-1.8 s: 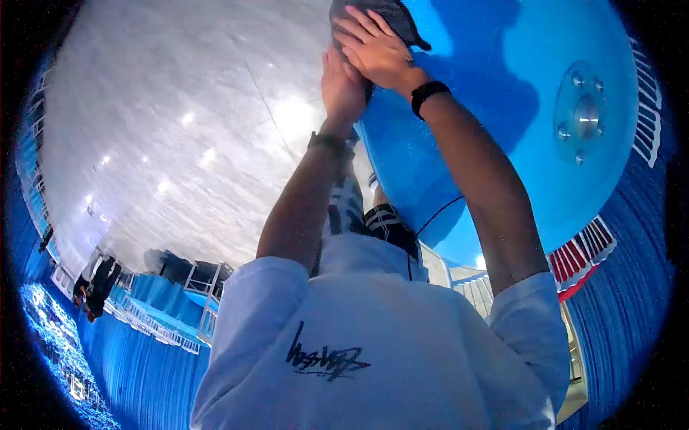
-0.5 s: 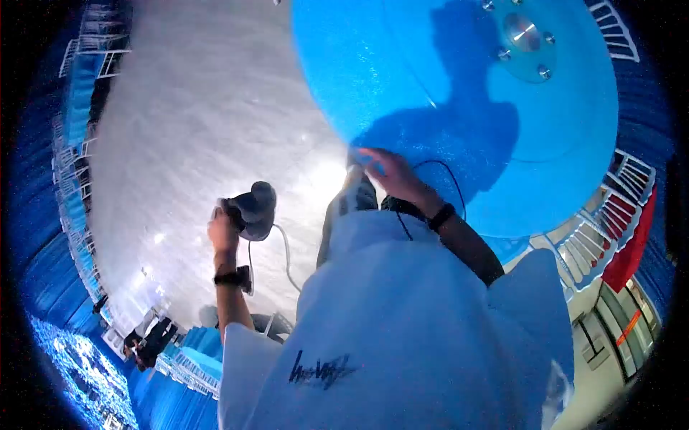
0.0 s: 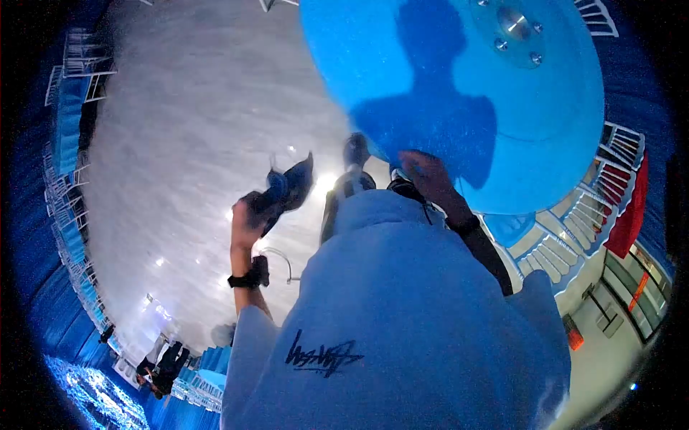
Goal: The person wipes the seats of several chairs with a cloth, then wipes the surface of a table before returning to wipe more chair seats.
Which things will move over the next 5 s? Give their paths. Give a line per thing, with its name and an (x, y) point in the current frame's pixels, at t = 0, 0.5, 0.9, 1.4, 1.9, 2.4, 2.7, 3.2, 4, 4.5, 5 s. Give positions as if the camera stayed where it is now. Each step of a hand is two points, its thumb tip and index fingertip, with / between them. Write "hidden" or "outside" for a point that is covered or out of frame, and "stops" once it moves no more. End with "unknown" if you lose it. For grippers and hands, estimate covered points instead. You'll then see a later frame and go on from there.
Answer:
blue-gray cleaning cloth: (280, 193) (297, 143) (307, 159) (364, 170) (402, 117) (393, 99) (365, 61) (336, 4) outside outside outside
left hand: (269, 208)/(267, 201) (279, 174)/(274, 159) (293, 172)/(283, 178) (357, 190)/(355, 186) (362, 105)/(360, 89) (390, 113)/(393, 91) (364, 70)/(366, 51) (334, 6)/outside outside outside outside
right hand: (406, 168)/(402, 157) (301, 185)/(298, 140) (309, 176)/(311, 154) (384, 184)/(382, 170) (433, 124)/(432, 102) (412, 123)/(411, 100) (379, 79)/(382, 59) (341, 26)/(348, 7) outside outside outside

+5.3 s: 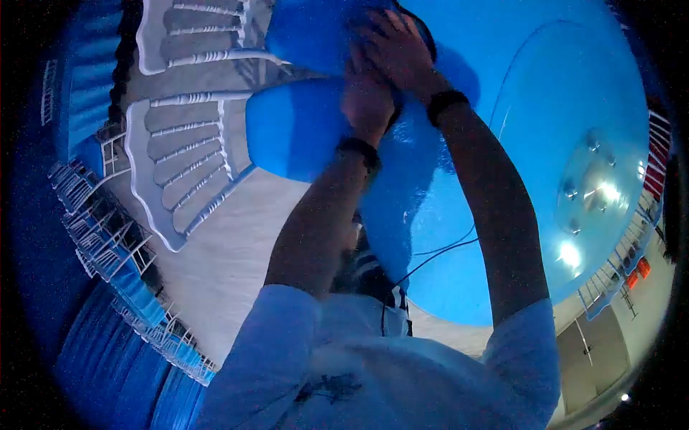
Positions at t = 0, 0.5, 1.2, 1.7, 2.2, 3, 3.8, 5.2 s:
blue-gray cleaning cloth: (385, 52) (394, 75) (395, 245) (437, 300) (485, 317) (549, 301) (557, 324) (613, 325)
left hand: (383, 72)/(359, 52) (380, 109)/(362, 83) (369, 274)/(384, 260) (421, 313)/(441, 307) (462, 328)/(482, 323) (533, 317)/(549, 308) (565, 319)/(564, 315) (607, 330)/(610, 329)
right hand: (370, 51)/(357, 25) (378, 93)/(377, 62) (377, 274)/(396, 264) (424, 317)/(442, 312) (468, 332)/(484, 327) (534, 309)/(548, 306) (560, 345)/(562, 340) (619, 319)/(618, 320)

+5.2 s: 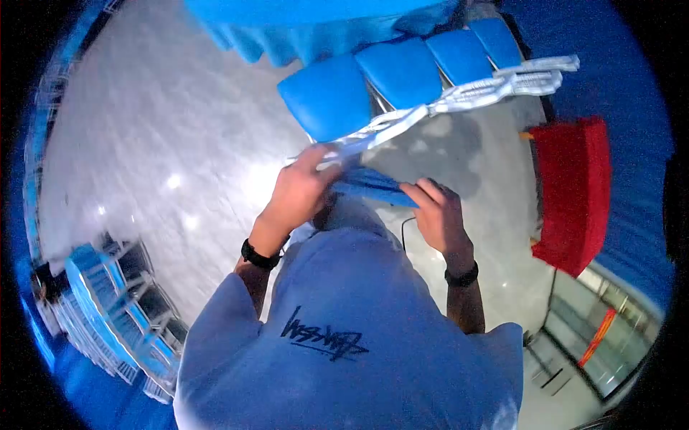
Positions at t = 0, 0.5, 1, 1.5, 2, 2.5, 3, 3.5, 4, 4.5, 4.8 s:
blue-gray cleaning cloth: (371, 186) (394, 79) (373, 127) (356, 132) (359, 109) (353, 129) (352, 128) (346, 131) (339, 130) (335, 129) (333, 136)
left hand: (328, 183)/(339, 168) (345, 76)/(342, 74) (355, 145)/(351, 135) (343, 137)/(340, 126) (321, 129)/(314, 123) (316, 129)/(309, 127) (317, 126)/(310, 127) (319, 124)/(314, 127) (316, 123)/(312, 130) (315, 126)/(314, 127) (322, 127)/(321, 126)
right hand: (414, 205)/(405, 185) (447, 73)/(434, 58) (403, 128)/(402, 122) (380, 121)/(371, 122) (358, 113)/(353, 114) (358, 131)/(351, 130) (358, 133)/(351, 132) (346, 137)/(342, 135) (342, 134)/(339, 134) (332, 132)/(332, 134) (336, 144)/(332, 142)

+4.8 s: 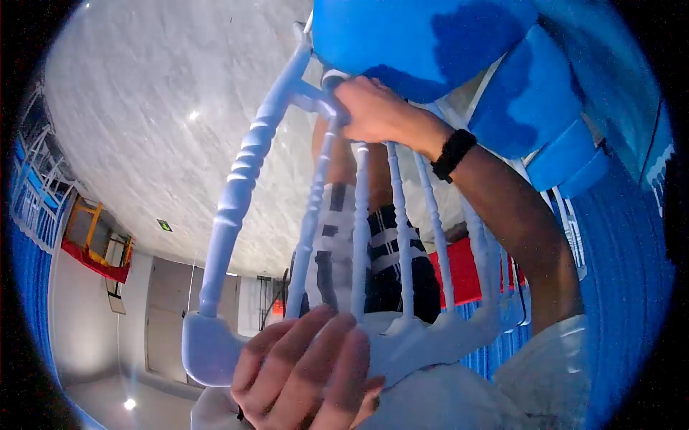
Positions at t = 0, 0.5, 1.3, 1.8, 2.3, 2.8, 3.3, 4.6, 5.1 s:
blue-gray cleaning cloth: (357, 99) (354, 85) (361, 98) (377, 93) (449, 29) (437, 69) (407, 31) outside outside
left hand: (369, 365)/(369, 325) (224, 356)/(240, 299) (366, 113)/(373, 94) (361, 122)/(369, 98) (450, 37)/(426, 25) (382, 32)/(390, 12) (371, 52)/(411, 45) outside outside
right hand: (347, 126)/(345, 105) (361, 103)/(357, 91) (357, 115)/(346, 94) (367, 104)/(367, 98) (464, 60)/(494, 23) (482, 98)/(471, 55) (424, 82)/(402, 63) (422, 22)/outside outside

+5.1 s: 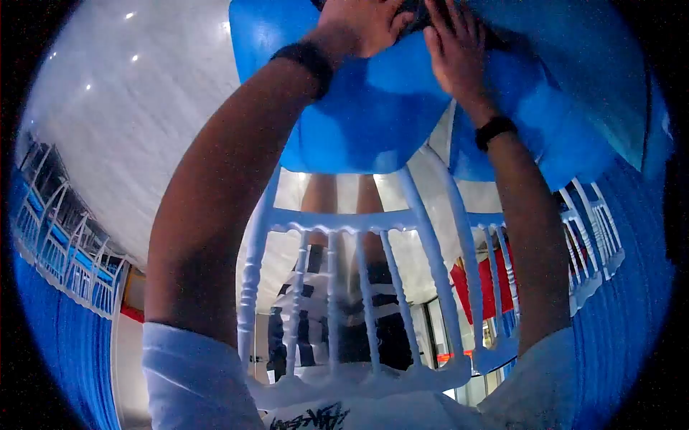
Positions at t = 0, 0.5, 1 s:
blue-gray cleaning cloth: (415, 16) (365, 112) (334, 59)
left hand: (408, 15)/outside (323, 159)/(358, 148) (293, 79)/(319, 46)
right hand: (429, 30)/(429, 2) (401, 174)/(375, 167) (350, 91)/(324, 76)

